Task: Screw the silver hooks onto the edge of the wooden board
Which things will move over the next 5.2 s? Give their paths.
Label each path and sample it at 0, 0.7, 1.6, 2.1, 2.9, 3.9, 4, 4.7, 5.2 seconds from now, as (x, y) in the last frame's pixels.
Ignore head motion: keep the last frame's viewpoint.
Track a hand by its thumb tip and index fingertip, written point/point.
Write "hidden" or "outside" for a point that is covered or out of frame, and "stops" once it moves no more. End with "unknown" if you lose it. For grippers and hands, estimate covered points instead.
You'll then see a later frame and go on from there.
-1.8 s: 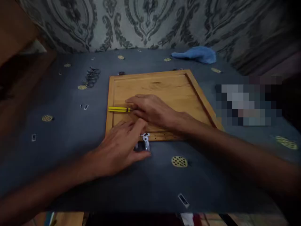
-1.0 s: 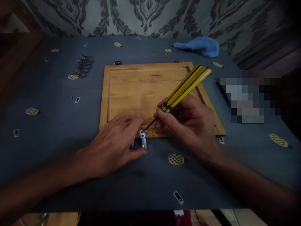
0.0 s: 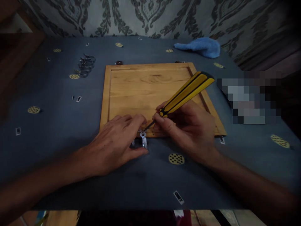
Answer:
yellow and black screwdriver: (174, 105) (175, 112) (172, 108) (172, 111) (174, 119) (157, 107) (157, 108) (163, 113) (165, 113)
right hand: (153, 117)/(159, 118) (154, 122)/(157, 124) (155, 121)/(150, 104) (154, 120)/(157, 110) (161, 127)/(157, 117) (149, 116)/(144, 98) (149, 115)/(142, 100) (148, 121)/(155, 116) (145, 121)/(159, 117)

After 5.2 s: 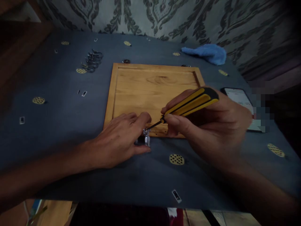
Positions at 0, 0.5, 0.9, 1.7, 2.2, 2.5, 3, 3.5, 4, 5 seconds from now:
yellow and black screwdriver: (176, 112) (183, 109) (182, 112) (177, 112) (174, 115) (175, 118) (172, 114) (175, 114) (195, 110) (179, 126)
right hand: (156, 119)/(169, 116) (170, 105)/(173, 113) (164, 111)/(174, 121) (165, 117)/(167, 104) (160, 121)/(163, 114) (155, 128)/(168, 122) (158, 127)/(162, 119) (160, 124)/(164, 117) (178, 111)/(187, 121) (163, 130)/(167, 125)

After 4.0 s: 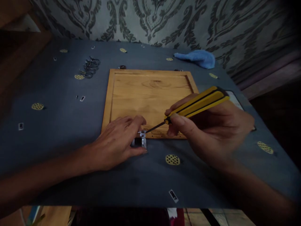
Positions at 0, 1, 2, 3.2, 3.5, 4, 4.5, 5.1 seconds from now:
yellow and black screwdriver: (182, 113) (169, 128) (174, 119) (169, 120) (167, 121) (168, 120) (173, 117) (169, 123)
right hand: (167, 114)/(175, 122) (156, 132)/(158, 127) (155, 121)/(164, 119) (153, 127)/(161, 127) (155, 128)/(158, 123) (159, 127)/(157, 118) (158, 120)/(164, 129) (153, 131)/(158, 126)

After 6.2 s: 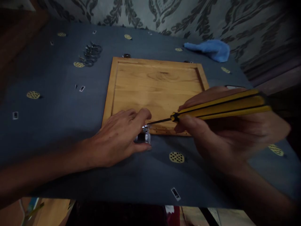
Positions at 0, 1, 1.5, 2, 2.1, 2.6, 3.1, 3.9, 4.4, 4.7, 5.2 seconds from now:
yellow and black screwdriver: (196, 112) (186, 113) (185, 111) (197, 111) (205, 109) (188, 114) (185, 115) (170, 99) (168, 106) stops
right hand: (172, 113)/(182, 125) (178, 116)/(177, 99) (177, 113)/(180, 96) (180, 108)/(198, 106) (200, 96)/(212, 103) (171, 110)/(187, 114) (174, 113)/(183, 121) (174, 89)/(175, 93) (170, 100)/(176, 95) (171, 115)/(168, 115) (158, 140)/(149, 140)

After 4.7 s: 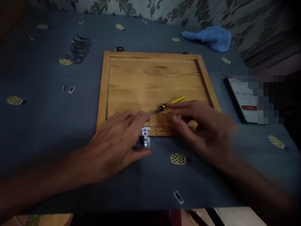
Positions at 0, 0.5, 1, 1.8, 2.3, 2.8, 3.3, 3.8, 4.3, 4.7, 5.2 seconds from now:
small screw: (64, 89) (64, 89) (64, 89) (64, 89) (64, 89) (64, 89) (64, 88) (65, 87) (65, 87) (97, 90) (151, 124)
left hand: (146, 148)/(148, 127) (146, 148)/(149, 129) (148, 148)/(149, 129) (139, 124)/(131, 109) (142, 151)/(144, 128) (140, 150)/(144, 127) (73, 75)/(73, 71) (64, 83)/(64, 84) (68, 86)/(63, 90) (93, 88)/(91, 86) (157, 125)/(152, 130)
right hand: (171, 116)/(168, 116) (158, 143)/(148, 144) (152, 144)/(148, 143) (155, 145)/(147, 144) (158, 146)/(147, 146) (158, 146)/(147, 145) (158, 144)/(145, 144) (159, 145)/(145, 145) (159, 146)/(146, 145) (158, 147)/(146, 144) (156, 148)/(145, 144)

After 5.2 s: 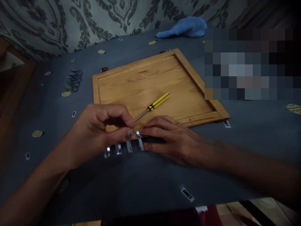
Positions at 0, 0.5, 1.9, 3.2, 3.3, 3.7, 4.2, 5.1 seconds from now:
small screw: (133, 128) (141, 135) (140, 134) hidden hidden hidden (140, 134) (140, 134)
left hand: (135, 128)/(132, 133) (139, 135)/(138, 141) (139, 132)/(141, 134) (128, 124)/(129, 127) (127, 125)/(129, 127) (126, 123)/(127, 127) (138, 134)/(137, 139) (140, 134)/(135, 138)

